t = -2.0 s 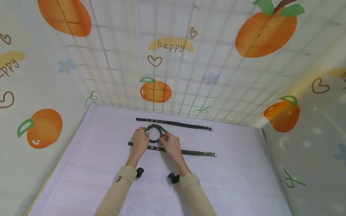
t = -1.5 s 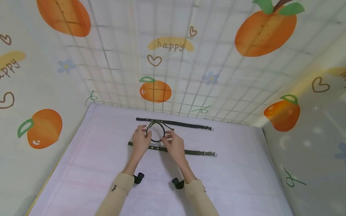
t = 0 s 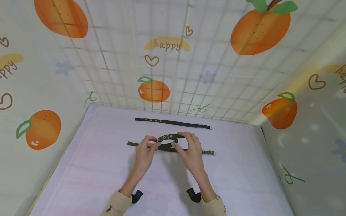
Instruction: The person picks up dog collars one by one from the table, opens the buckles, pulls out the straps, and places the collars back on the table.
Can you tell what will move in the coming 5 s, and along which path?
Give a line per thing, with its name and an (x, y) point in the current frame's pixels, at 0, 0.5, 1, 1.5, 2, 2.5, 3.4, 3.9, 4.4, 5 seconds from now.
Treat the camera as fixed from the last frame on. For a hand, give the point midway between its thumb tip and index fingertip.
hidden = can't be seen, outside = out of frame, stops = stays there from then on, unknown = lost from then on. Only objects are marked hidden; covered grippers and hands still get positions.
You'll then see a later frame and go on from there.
dark green dog collar: (168, 141) (173, 146) (173, 147) (174, 147) (176, 149) (175, 148) (175, 149) (174, 147) (171, 151) (170, 152)
left hand: (171, 140) (175, 144) (180, 143) (179, 143) (179, 141) (180, 144) (175, 139) (180, 144) (184, 151) (184, 149)
right hand: (186, 137) (181, 142) (181, 144) (182, 144) (184, 144) (183, 146) (185, 143) (185, 143) (183, 148) (186, 147)

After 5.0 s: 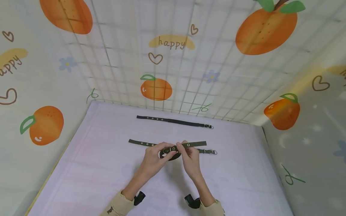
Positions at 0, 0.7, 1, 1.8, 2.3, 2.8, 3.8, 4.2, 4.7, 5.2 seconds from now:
left hand: (186, 148) (182, 145) (183, 147) (185, 149) (186, 149) (183, 145) (176, 149) (180, 150) (178, 150) (181, 150)

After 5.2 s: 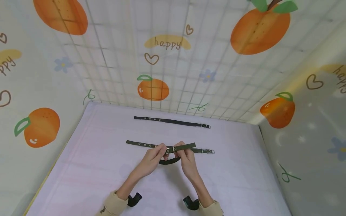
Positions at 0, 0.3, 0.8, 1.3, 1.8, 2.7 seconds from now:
dark green dog collar: (170, 154) (170, 154) (170, 155) (170, 157) (170, 162) (169, 139)
left hand: (179, 150) (177, 151) (174, 151) (181, 149) (171, 145) (145, 129)
right hand: (186, 147) (186, 147) (192, 144) (188, 146) (201, 142) (220, 131)

